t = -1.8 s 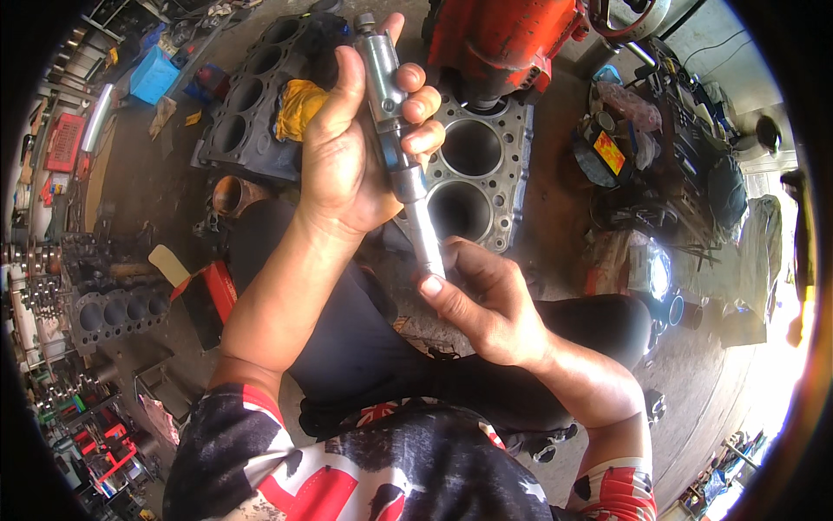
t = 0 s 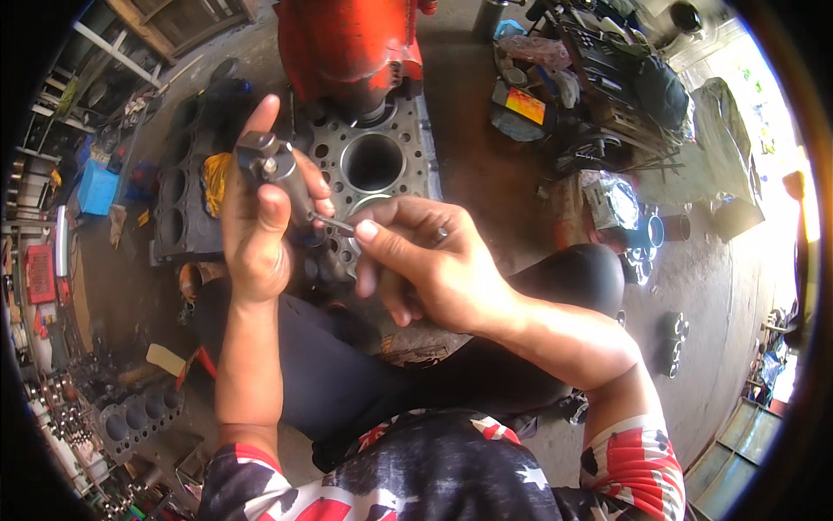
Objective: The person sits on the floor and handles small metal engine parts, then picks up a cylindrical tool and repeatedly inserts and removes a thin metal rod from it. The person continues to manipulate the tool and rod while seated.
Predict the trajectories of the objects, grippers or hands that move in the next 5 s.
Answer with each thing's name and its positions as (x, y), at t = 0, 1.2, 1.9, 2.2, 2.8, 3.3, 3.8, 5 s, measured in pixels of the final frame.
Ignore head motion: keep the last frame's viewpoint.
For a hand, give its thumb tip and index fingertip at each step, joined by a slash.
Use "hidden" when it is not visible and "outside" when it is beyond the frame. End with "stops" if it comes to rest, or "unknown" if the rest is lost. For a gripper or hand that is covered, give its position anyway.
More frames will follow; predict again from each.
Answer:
cylindrical metal micrometer tool: (286, 180) (307, 188) (305, 190) (306, 190) (300, 183) (275, 181) (278, 243) (251, 206)
thin metal rod key: (338, 225) (369, 174) (365, 177) (365, 179) (368, 182) (334, 228) (331, 267) hidden
left hand: (265, 197)/(275, 102) (284, 191)/(272, 138) (279, 192)/(272, 138) (278, 193)/(270, 139) (259, 177)/(267, 123) (254, 194)/(271, 104) (302, 313)/(268, 156) (169, 158)/(221, 95)
right hand: (364, 227)/(352, 241) (349, 235)/(362, 219) (345, 234)/(356, 217) (347, 236)/(356, 219) (352, 221)/(351, 200) (356, 240)/(342, 245) (355, 271)/(328, 269) (340, 289)/(342, 307)

